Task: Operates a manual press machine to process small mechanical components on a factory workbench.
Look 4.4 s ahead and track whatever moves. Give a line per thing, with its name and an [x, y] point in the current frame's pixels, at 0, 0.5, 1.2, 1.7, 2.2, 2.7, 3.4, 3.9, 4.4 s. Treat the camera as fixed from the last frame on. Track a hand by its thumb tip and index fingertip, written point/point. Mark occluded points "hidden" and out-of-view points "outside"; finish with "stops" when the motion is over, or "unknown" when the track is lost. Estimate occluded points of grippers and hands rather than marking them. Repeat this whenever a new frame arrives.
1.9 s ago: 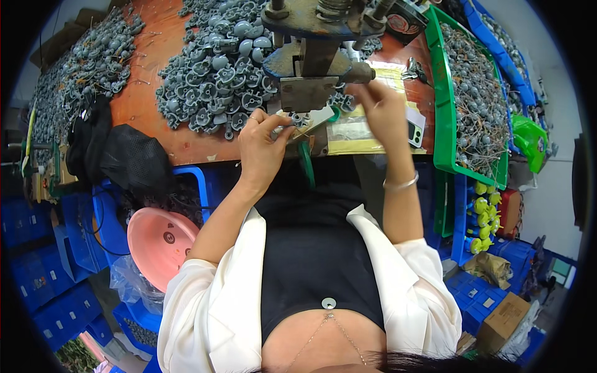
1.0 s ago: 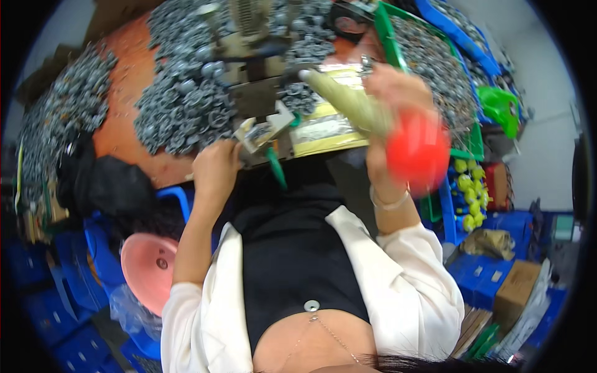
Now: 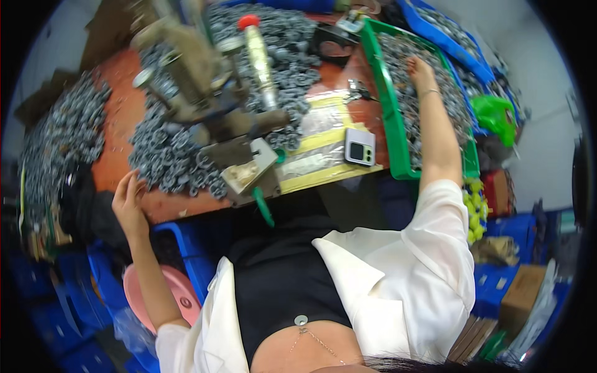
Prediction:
wire with small gray ball: hidden hidden hidden [291, 227] [274, 232] [278, 225] [270, 223] [265, 192] [256, 194]
left hand: [130, 178]/[133, 170] [162, 137]/[156, 124] [154, 146]/[153, 134] [204, 161]/[203, 152] [222, 203]/[215, 191] [251, 177]/[249, 171] [200, 146]/[202, 134] [199, 152]/[199, 145] [240, 196]/[238, 181]
right hand: [411, 53]/[409, 57] [501, 51]/[497, 50] [539, 94]/[522, 72] [353, 211]/[344, 202] [298, 227]/[288, 211] [297, 240]/[289, 239] [287, 208]/[279, 206] [271, 198]/[279, 201] [259, 200]/[268, 203]

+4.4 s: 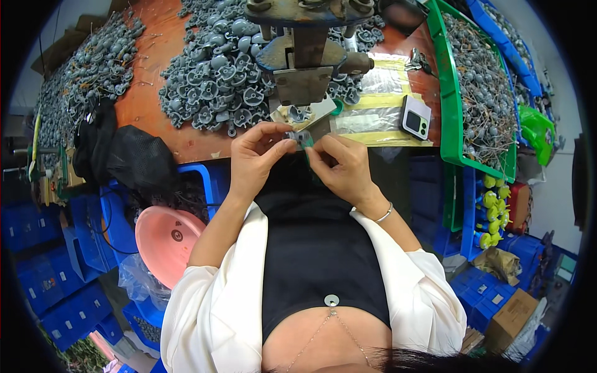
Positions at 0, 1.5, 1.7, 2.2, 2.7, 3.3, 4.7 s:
press lever with red knob: [350, 42] [350, 42] [350, 42] [371, 170] [350, 39] stops
wire with small gray ball: [309, 144] [301, 124] [303, 127] [299, 120] [347, 182] hidden hidden
gray plastic half shell: [298, 114] hidden hidden hidden [310, 199] hidden hidden
gray plastic half shell: [299, 138] [301, 114] [301, 112] [303, 147] [305, 189] hidden hidden
left hand: [290, 143]/[290, 125] [292, 123]/[290, 114] [290, 122]/[289, 112] [288, 123]/[285, 117] [259, 169]/[266, 183] [238, 149]/[233, 135] [237, 130]/[228, 125]
right hand: [310, 151]/[321, 155] [308, 127]/[313, 126] [348, 58]/[349, 58] [329, 161]/[354, 152] [454, 66]/[453, 63] [543, 87]/[540, 88] [360, 192]/[364, 195]

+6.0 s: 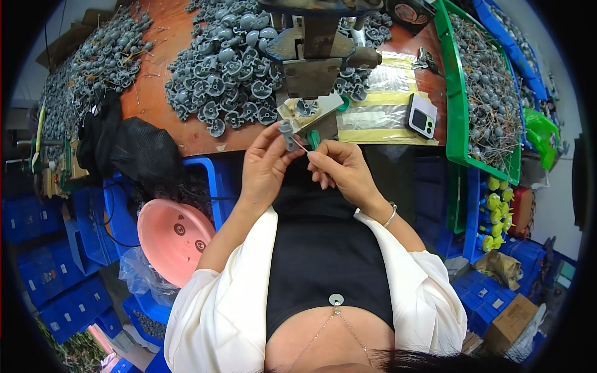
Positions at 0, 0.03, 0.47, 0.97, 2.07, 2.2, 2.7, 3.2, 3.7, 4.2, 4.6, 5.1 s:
press lever with red knob: [357, 35] [357, 35] [357, 35] [357, 35] [357, 35] [357, 35] [357, 35] [370, 165] [357, 37] stops
wire with small gray ball: [303, 148] [305, 149] [321, 158] [310, 144] [308, 116] [307, 117] [312, 120] [302, 114] [322, 195] hidden hidden hidden
gray plastic half shell: [306, 108] [306, 108] [306, 108] [306, 108] hidden hidden hidden hidden [267, 132] hidden hidden hidden
gray plastic half shell: [288, 135] [293, 138] [321, 154] [308, 141] [304, 109] [305, 109] [308, 106] [288, 114] [264, 125] hidden hidden hidden
left hand: [281, 142]/[285, 122] [289, 145]/[290, 122] [317, 174]/[328, 162] [303, 144]/[304, 127] [294, 119]/[293, 105] [294, 119]/[294, 106] [295, 117]/[297, 107] [288, 117]/[288, 106] [225, 126]/[235, 135] [150, 97]/[149, 88] [180, 118]/[182, 110] [218, 100]/[210, 89]
right hand: [310, 154]/[314, 170] [310, 152]/[313, 169] [332, 142]/[325, 151] [312, 139]/[314, 134] [307, 119]/[313, 105] [305, 120]/[313, 104] [367, 18]/[357, 17] [338, 149]/[365, 144] [459, 88]/[454, 84] [507, 98]/[508, 100] [541, 83]/[539, 82] [497, 104]/[482, 88]

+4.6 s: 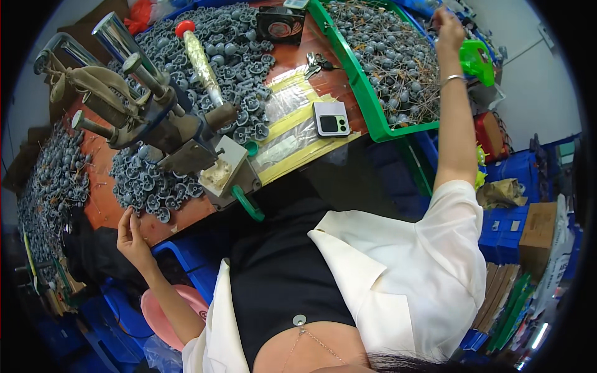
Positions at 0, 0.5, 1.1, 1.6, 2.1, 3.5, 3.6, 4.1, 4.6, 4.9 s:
wire with small gray ball: hidden [366, 111] [353, 147] [308, 195] hidden [257, 218] [257, 218] [236, 194] [235, 189] [226, 177]
gray plastic half shell: hidden hidden hidden hidden hidden hidden hidden hidden [221, 182] [223, 167]
left hand: [134, 216]/[133, 209] [154, 191]/[145, 185] [152, 181]/[139, 164] [234, 173]/[215, 160] [142, 167]/[133, 161] [231, 207]/[227, 190] [234, 212]/[229, 195] [188, 214]/[173, 200] [224, 192]/[217, 186] [220, 180]/[214, 173]
right hand: [440, 12]/[438, 13] [392, 66]/[370, 60] [376, 102]/[382, 71] [326, 158]/[297, 162] [282, 198]/[273, 213] [240, 192]/[241, 199] [241, 188]/[238, 194] [241, 189]/[244, 186] [231, 183]/[234, 178] [230, 178]/[236, 175]

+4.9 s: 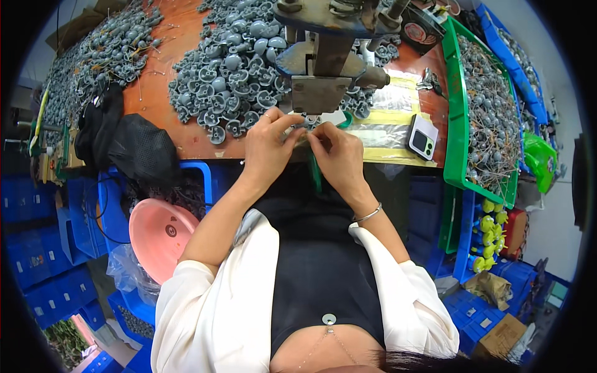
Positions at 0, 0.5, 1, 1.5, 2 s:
press lever with red knob: [367, 51] [367, 51] [379, 208] [388, 13] [388, 13]
wire with small gray ball: [309, 132] [314, 136] [317, 134] [325, 187] hidden
gray plastic half shell: [311, 121] [312, 121] [313, 122] [317, 209] hidden
left hand: [301, 132]/[299, 121] [297, 128]/[302, 119] [300, 126]/[300, 117] [306, 209]/[308, 221] [72, 83]/[81, 72]
right hand: [311, 135]/[318, 136] [366, 80]/[361, 76] [345, 174]/[371, 176] [389, 116]/[392, 104] [471, 118]/[468, 115]

